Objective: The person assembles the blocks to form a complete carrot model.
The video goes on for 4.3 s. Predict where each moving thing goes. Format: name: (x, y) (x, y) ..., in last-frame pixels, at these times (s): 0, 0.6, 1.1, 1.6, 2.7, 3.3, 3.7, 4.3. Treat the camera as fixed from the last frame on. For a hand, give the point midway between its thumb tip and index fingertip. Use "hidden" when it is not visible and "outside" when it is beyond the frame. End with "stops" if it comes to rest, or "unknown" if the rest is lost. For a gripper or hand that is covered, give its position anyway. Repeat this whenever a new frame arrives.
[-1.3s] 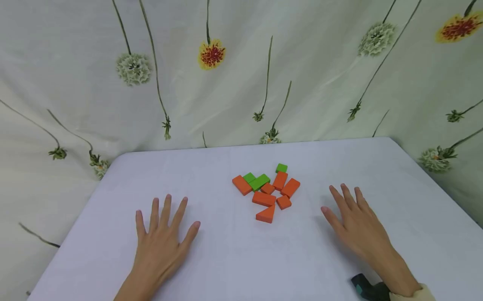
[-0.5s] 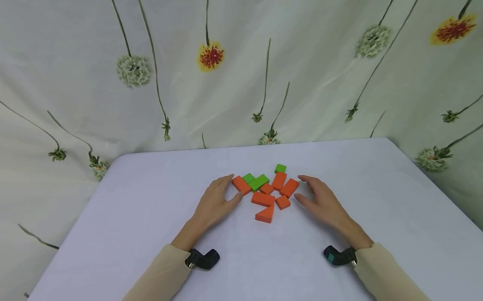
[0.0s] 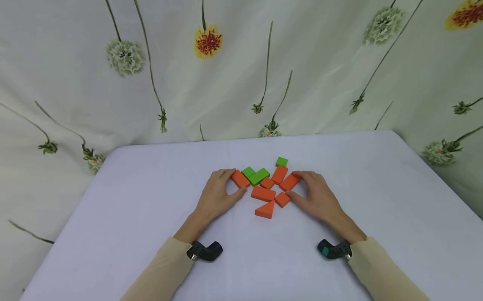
orange rectangular block: (240, 179) (239, 179) (235, 210) (236, 215) (239, 220) stops
orange rectangular block: (290, 181) (290, 180) (273, 202) (251, 237) (252, 220) stops
left hand: (231, 180) (230, 180) (226, 210) (227, 216) (231, 221) stops
right hand: (282, 183) (282, 181) (265, 203) (244, 235) (245, 219) (245, 217) (249, 211) (258, 206)

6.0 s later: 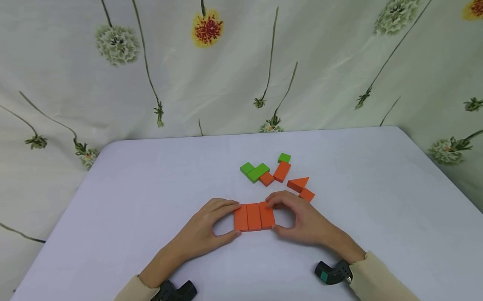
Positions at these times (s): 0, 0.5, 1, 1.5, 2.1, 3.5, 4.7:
orange square block: (306, 195) (306, 195) (306, 195) (306, 195) (308, 194) (297, 197) (253, 227)
right hand: (260, 218) (259, 218) (258, 216) (263, 208) (291, 194) (285, 199) (242, 227)

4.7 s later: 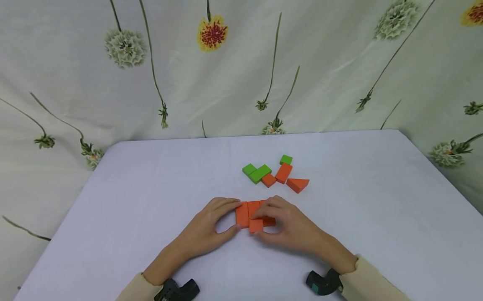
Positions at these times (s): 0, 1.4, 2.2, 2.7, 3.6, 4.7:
orange square block: (269, 180) (269, 180) (269, 180) (269, 180) (269, 178) (271, 192)
right hand: (244, 227) (239, 235) (241, 230) (254, 190) (261, 181) (264, 194)

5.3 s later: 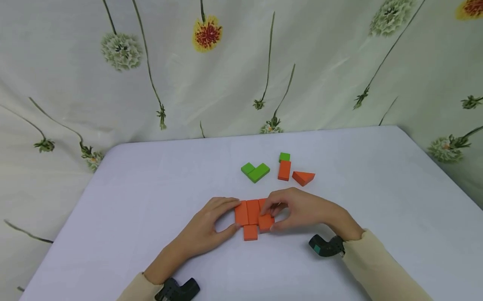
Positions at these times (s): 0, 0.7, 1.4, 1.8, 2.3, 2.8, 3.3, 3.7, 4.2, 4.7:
right hand: (258, 221) (257, 232) (254, 234) (254, 232) (254, 232) (254, 233) (253, 229) (262, 182) (270, 177) (271, 178)

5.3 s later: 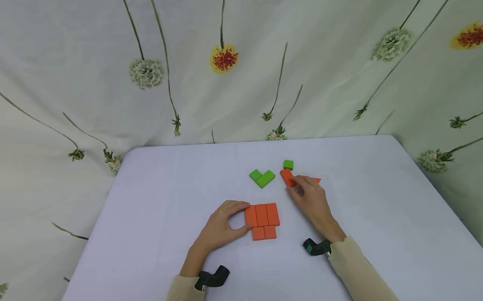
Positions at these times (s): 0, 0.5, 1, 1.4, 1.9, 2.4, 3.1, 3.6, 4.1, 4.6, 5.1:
orange rectangular block: (288, 177) (287, 178) (287, 181) (283, 186) (277, 207) (272, 225) (267, 244) stops
right hand: (279, 184) (279, 186) (282, 184) (279, 190) (273, 210) (267, 227) (262, 245) (262, 247) (261, 247) (260, 247) (266, 225)

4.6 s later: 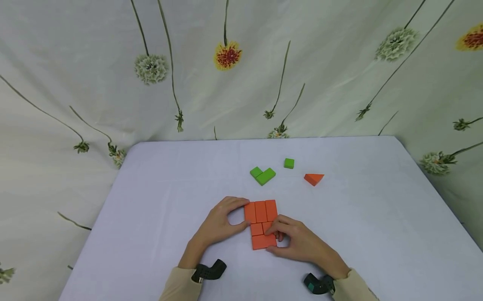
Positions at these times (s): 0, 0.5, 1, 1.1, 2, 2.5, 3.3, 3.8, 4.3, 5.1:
orange triangular block: (313, 179) (313, 179) (313, 179) (313, 179) (312, 181) (312, 182) (294, 199) (275, 224) (268, 243) (266, 252)
right hand: (258, 243) (264, 221) (297, 188) (302, 184) (305, 183) (303, 185) (287, 200) (269, 225) (261, 245) (258, 254)

